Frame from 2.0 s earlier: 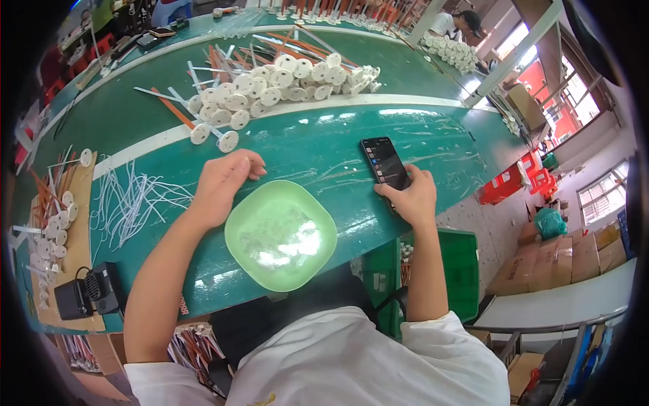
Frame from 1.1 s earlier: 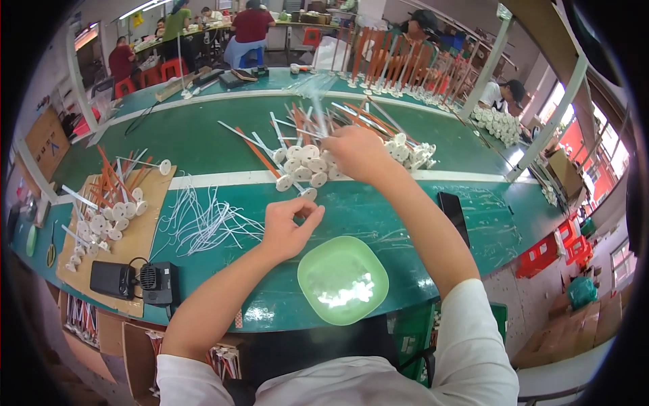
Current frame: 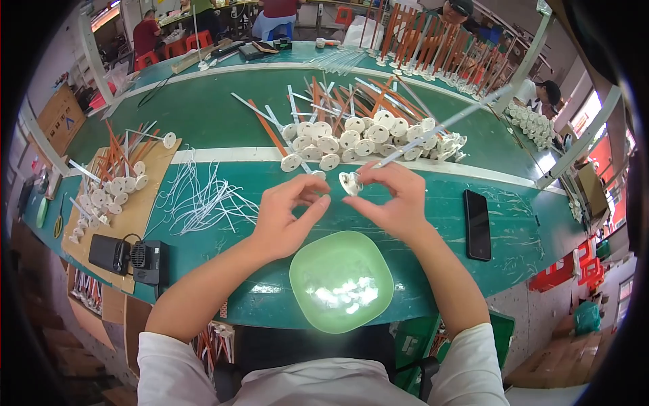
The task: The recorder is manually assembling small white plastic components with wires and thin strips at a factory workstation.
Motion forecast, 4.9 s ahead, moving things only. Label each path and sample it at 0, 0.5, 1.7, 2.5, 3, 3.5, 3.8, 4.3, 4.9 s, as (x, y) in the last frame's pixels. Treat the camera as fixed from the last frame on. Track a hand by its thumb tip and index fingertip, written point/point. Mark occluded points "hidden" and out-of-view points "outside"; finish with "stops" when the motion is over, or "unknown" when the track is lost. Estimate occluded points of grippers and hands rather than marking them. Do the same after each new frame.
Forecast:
LED strip with round white base: (421, 139) (290, 133) (299, 141) (299, 114) (289, 112) (284, 112) (280, 111) (254, 160) (262, 175)
left hand: (329, 202)/(329, 190) (329, 208)/(348, 186) (311, 172)/(312, 153) (322, 198)/(325, 175) (318, 190)/(322, 168) unknown
right hand: (356, 196)/(360, 178) (347, 213)/(344, 194) (337, 230)/(338, 221) (330, 305)/(331, 272) (343, 275)/(336, 264) (344, 254)/(337, 250) (342, 239)/(331, 227) (344, 215)/(344, 213) (348, 219)/(350, 214)

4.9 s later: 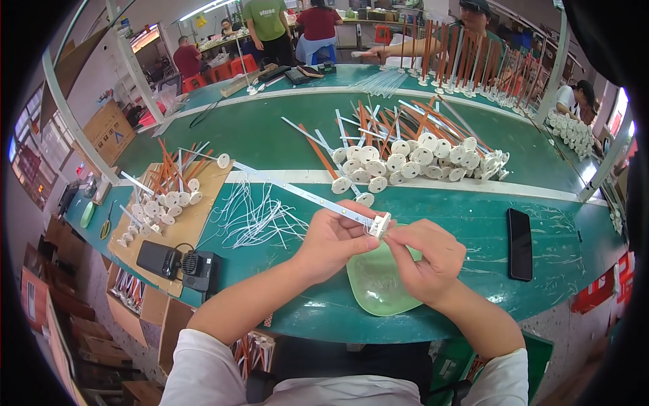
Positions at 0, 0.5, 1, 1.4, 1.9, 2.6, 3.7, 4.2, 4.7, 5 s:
LED strip with round white base: (312, 197) (310, 198) (305, 193) (312, 196) (313, 199) (295, 205) (160, 154) hidden hidden hidden
LED strip with round white base: hidden hidden hidden hidden hidden hidden hidden (325, 161) (350, 170) (349, 171)
left hand: (376, 244)/(377, 215) (377, 240)/(376, 212) (368, 234)/(366, 206) (363, 233)/(364, 204) (370, 244)/(367, 216) (375, 239)/(368, 216) (190, 176)/(180, 169) (348, 193)/(345, 176) (367, 238)/(352, 215) (373, 253)/(363, 226)
right hand: (392, 239)/(392, 234) (391, 240)/(394, 237) (385, 242)/(383, 235) (388, 239)/(387, 236) (391, 238)/(392, 236) (390, 238)/(387, 234) (399, 238)/(401, 243) (404, 230)/(401, 232) (375, 238)/(380, 218) (372, 250)/(376, 239)

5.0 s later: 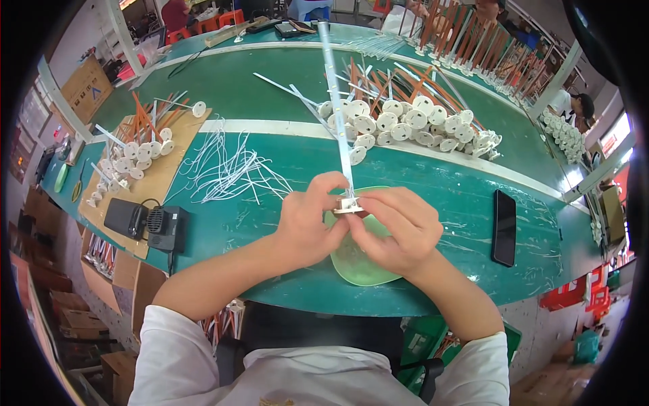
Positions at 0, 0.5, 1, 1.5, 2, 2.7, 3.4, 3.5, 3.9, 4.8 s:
LED strip with round white base: (338, 120) (338, 120) (292, 130) (310, 144) (316, 150) (312, 147) (311, 145) (311, 144) (309, 142) (262, 170)
left hand: (355, 214)/(348, 182) (352, 210)/(363, 180) (345, 181)/(345, 166) (357, 202)/(359, 187) (362, 210)/(357, 190) (355, 200)/(347, 186) (352, 198)/(349, 185) (352, 197)/(349, 184) (348, 194)/(344, 182) (353, 204)/(365, 160)
right hand: (356, 211)/(363, 198) (366, 207)/(365, 199) (358, 245)/(352, 226) (365, 238)/(365, 231) (368, 215)/(371, 202) (370, 205)/(369, 201) (368, 200)/(364, 196) (368, 199)/(364, 196) (368, 199)/(367, 195) (376, 199)/(373, 198)

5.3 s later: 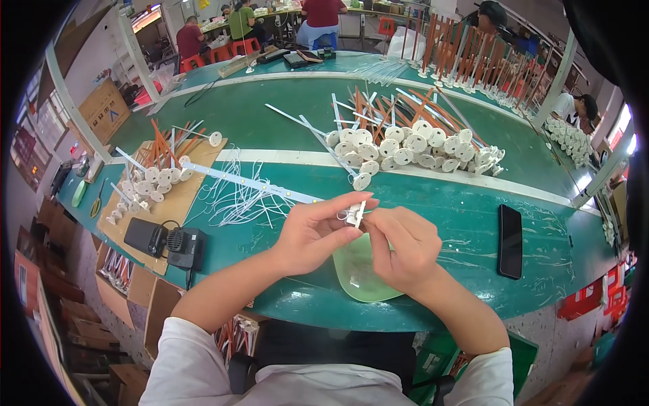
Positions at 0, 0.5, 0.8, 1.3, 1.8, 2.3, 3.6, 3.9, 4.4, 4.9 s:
LED strip with round white base: (275, 191) (273, 192) (200, 108) hidden hidden hidden hidden hidden hidden hidden
LED strip with round white base: hidden hidden hidden hidden (341, 112) (372, 150) (322, 175) (332, 178) (345, 196) (281, 162)
left hand: (356, 231)/(369, 191) (356, 230)/(366, 191) (248, 150)/(255, 131) (156, 162)/(159, 144) (346, 138)/(353, 125) (357, 199)/(358, 175) (365, 244)/(369, 191) (356, 237)/(375, 200) (375, 258)/(368, 258) (324, 189)/(318, 183)
right hand: (374, 223)/(371, 221) (369, 224)/(367, 221) (374, 214)/(377, 202) (362, 226)/(365, 222) (363, 230)/(365, 228) (371, 210)/(381, 183) (363, 240)/(352, 226) (363, 233)/(354, 222) (371, 219)/(370, 212) (371, 233)/(369, 222)

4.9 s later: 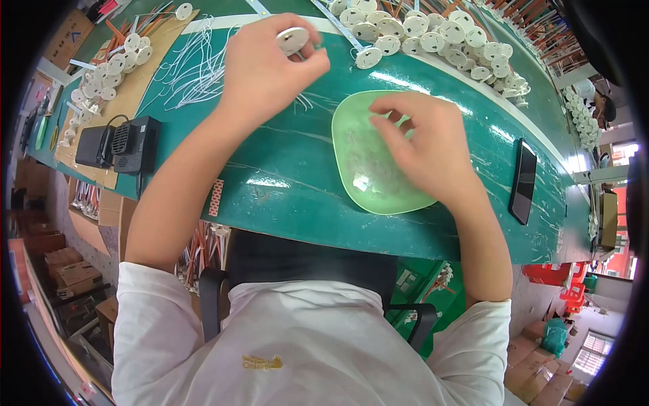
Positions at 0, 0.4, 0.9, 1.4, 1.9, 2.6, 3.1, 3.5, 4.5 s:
LED strip with round white base: (266, 14) (297, 32) (305, 29) (321, 35) (323, 33) (330, 54) (308, 26) (318, 35) (324, 41)
left hand: (325, 52)/(316, 46) (355, 81)/(346, 74) (366, 83)/(358, 73) (371, 104)/(366, 93) (371, 103)/(371, 87) (376, 110)/(376, 103) (367, 78)/(366, 74) (371, 94)/(370, 91) (376, 67)/(402, 47)
right hand: (383, 121)/(382, 106) (365, 145)/(365, 132) (388, 99)/(381, 101) (388, 95)/(379, 98) (405, 84)/(393, 85) (404, 86)/(392, 90) (401, 98)/(403, 92) (395, 93)/(389, 77) (398, 103)/(400, 96)

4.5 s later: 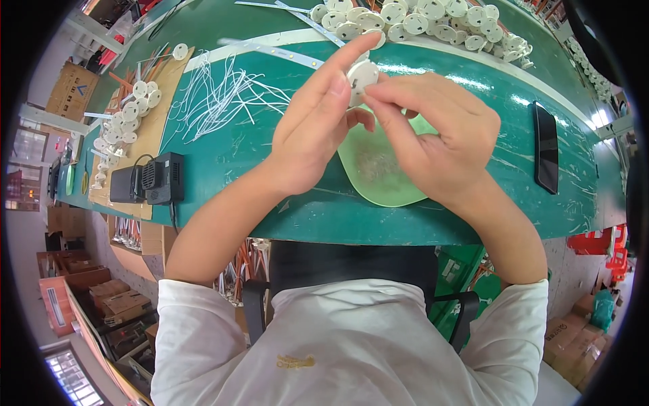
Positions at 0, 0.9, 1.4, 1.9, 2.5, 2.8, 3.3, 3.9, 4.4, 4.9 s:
LED strip with round white base: (296, 58) (273, 69) (288, 73) (281, 66) (102, 37) (71, 96) hidden hidden hidden hidden
LED strip with round white base: hidden hidden hidden hidden hidden hidden hidden outside outside (346, 33)
left hand: (344, 69)/(376, 40) (336, 78)/(374, 44) (348, 84)/(383, 50) (351, 98)/(392, 54) (187, 30)/(195, 20) (104, 103)/(102, 88) (261, 36)/(255, 12) (365, 26)/(362, 7) (369, 84)/(376, 52) (356, 95)/(372, 59)
right hand: (382, 96)/(379, 89) (386, 98)/(380, 88) (390, 101)/(386, 93) (399, 107)/(394, 103) (388, 98)/(386, 87) (370, 117)/(369, 109) (381, 114)/(394, 119) (391, 93)/(399, 97) (390, 83)/(397, 61) (384, 94)/(374, 80)

